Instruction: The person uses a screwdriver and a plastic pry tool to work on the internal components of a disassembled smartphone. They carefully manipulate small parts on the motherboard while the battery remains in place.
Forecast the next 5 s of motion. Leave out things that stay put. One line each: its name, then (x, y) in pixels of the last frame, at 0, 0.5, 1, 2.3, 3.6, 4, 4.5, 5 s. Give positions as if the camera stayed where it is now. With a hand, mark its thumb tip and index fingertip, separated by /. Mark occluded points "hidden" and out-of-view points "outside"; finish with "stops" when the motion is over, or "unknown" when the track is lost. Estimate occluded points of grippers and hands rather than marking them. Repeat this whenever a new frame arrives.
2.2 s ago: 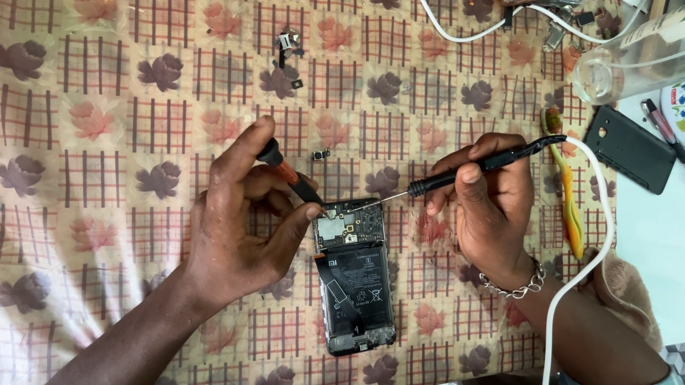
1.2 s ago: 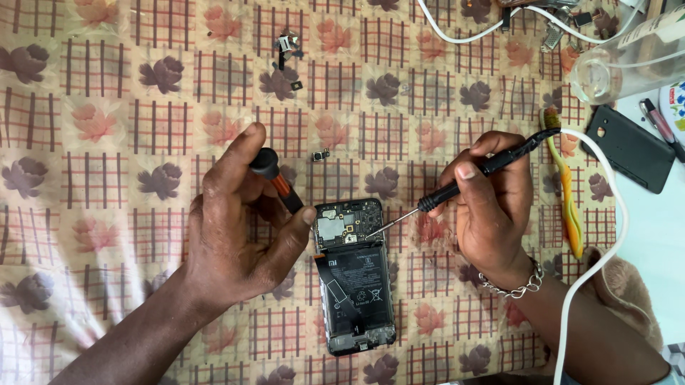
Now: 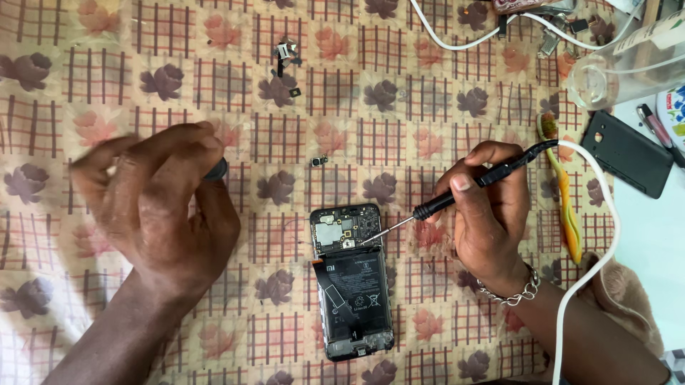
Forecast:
black and orange screwdriver: (217, 171) (164, 115) (154, 113) (276, 210) (255, 184) (194, 153) (76, 130) (229, 225)
black soldering iron with white cord: (469, 187) (472, 187) (472, 187) (484, 168) (474, 167) (476, 163) (475, 164) (470, 166)
left hand: (202, 145)/(208, 137) (152, 159)/(188, 162) (159, 148)/(180, 150) (241, 206)/(245, 156) (244, 164)/(221, 114) (173, 151)/(155, 92) (80, 123)/(57, 109) (211, 180)/(217, 140)
right hand: (460, 178)/(472, 160) (462, 178)/(474, 161) (466, 177)/(476, 161) (484, 159)/(484, 148) (473, 159)/(477, 145) (471, 158)/(473, 144) (468, 160)/(470, 145) (465, 163)/(469, 145)

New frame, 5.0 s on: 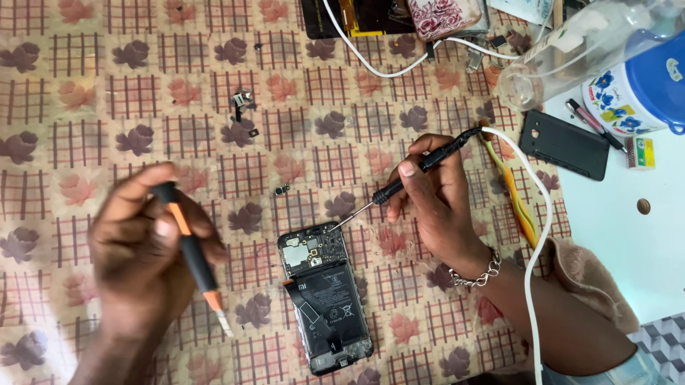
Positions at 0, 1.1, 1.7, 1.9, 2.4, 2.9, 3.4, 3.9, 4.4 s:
black and orange screwdriver: (193, 250) (259, 224) (265, 223) (269, 228) stops
black soldering iron with white cord: (415, 171) (419, 171) (422, 173) (421, 175) (420, 176) (432, 203) (429, 244) stops
left hand: (171, 212)/(175, 177) (255, 221)/(227, 185) (259, 225)/(232, 188) (262, 228)/(237, 193) (267, 234)/(243, 197) (271, 231)/(242, 201) stops
right hand: (408, 169)/(411, 153) (417, 166)/(420, 152) (418, 166)/(422, 152) (417, 167)/(422, 152) (414, 170)/(422, 154) (416, 198)/(435, 179) (401, 235)/(431, 219) stops

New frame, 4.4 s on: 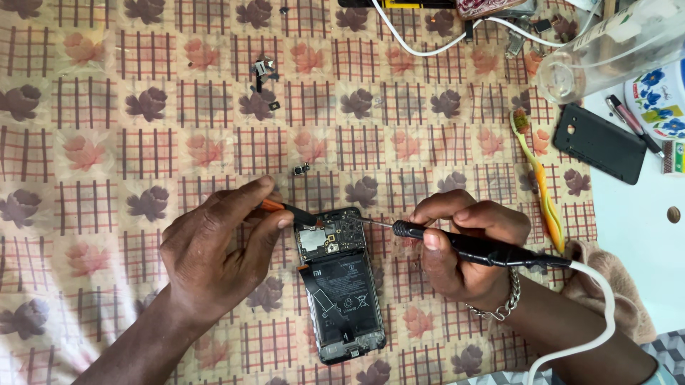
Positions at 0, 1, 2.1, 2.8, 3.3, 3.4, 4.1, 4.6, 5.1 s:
black and orange screwdriver: (292, 212) (275, 204) (289, 210) stops
black soldering iron with white cord: (460, 243) (465, 232) (458, 218) (462, 218) (459, 195) (460, 188) (456, 184) (454, 176) (453, 177)
left hand: (288, 216)/(264, 184) (267, 201)/(241, 165) (286, 210)/(260, 178) (286, 211)/(264, 178) stops
right hand: (431, 233)/(465, 214) (439, 226)/(470, 203) (419, 221)/(434, 195) (426, 218)/(440, 195) (431, 197)/(435, 179) (432, 192)/(437, 176) (431, 186)/(432, 173) (430, 180)/(427, 169) (421, 189)/(425, 186)

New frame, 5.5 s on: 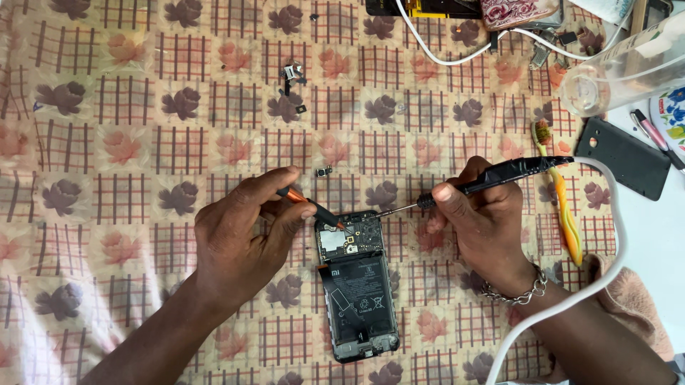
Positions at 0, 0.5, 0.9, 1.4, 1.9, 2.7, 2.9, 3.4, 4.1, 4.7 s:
right hand: (440, 190)/(456, 205) (452, 180)/(444, 189) (451, 179)/(445, 188) (450, 181)/(444, 188) (456, 183)/(444, 190) (457, 184)/(448, 189) (456, 183)/(448, 190) (449, 189)/(442, 194) (447, 188)/(439, 194) (443, 194)/(432, 199)

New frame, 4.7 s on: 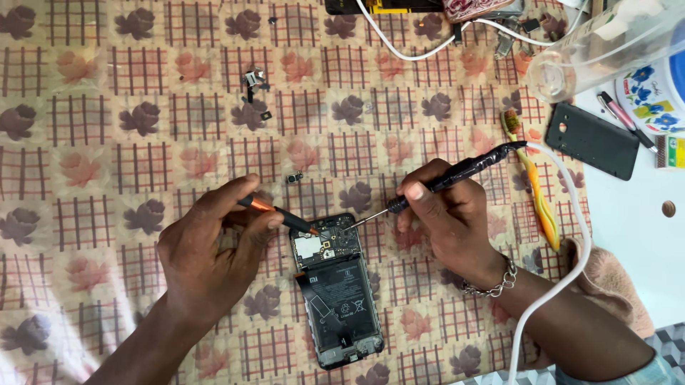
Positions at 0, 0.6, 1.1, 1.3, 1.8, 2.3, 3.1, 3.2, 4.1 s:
black and orange screwdriver: (281, 215) (283, 212) (282, 213) (281, 213) (282, 212) (283, 213) (285, 212) (284, 212) (291, 249)
black soldering iron with white cord: (439, 183) (442, 185) (442, 185) (442, 184) (443, 185) (441, 190) (445, 206) (444, 203) (441, 191)
left hand: (278, 216)/(250, 180) (278, 214)/(254, 176) (277, 214)/(255, 176) (278, 214)/(255, 176) (278, 216)/(258, 179) (281, 218)/(258, 181) (282, 222)/(260, 183) (292, 230)/(262, 187) (304, 262)/(269, 212)
right hand: (415, 191)/(406, 197) (419, 186)/(409, 193) (416, 189)/(409, 195) (415, 190)/(408, 194) (417, 195)/(407, 194) (421, 208)/(406, 196) (417, 230)/(407, 206) (416, 228)/(405, 204) (417, 211)/(405, 197)

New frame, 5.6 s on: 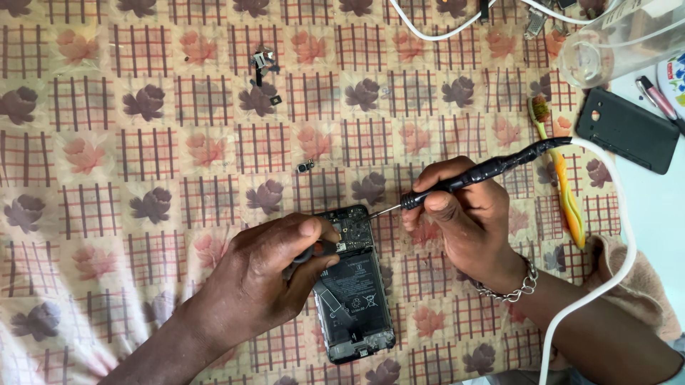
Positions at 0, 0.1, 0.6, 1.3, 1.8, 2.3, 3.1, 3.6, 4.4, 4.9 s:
black and orange screwdriver: (317, 249) (317, 249) (319, 246) (317, 241) (315, 236) (313, 232) (293, 228) (255, 200) (280, 212) (281, 212)
left hand: (338, 267)/(319, 211) (338, 267)/(319, 211) (335, 266)/(314, 202) (333, 264)/(303, 202) (332, 255)/(299, 187) (329, 252)/(294, 185) (319, 244)/(294, 191) (295, 222)/(249, 168) (302, 231)/(231, 162) (305, 234)/(238, 159)
right hand: (435, 202)/(421, 190) (432, 207)/(420, 196) (444, 188)/(427, 185) (447, 188)/(427, 184) (444, 188)/(427, 184) (440, 191)/(424, 183) (454, 181)/(430, 181) (455, 180)/(433, 179) (450, 184)/(428, 181) (452, 183)/(427, 180)

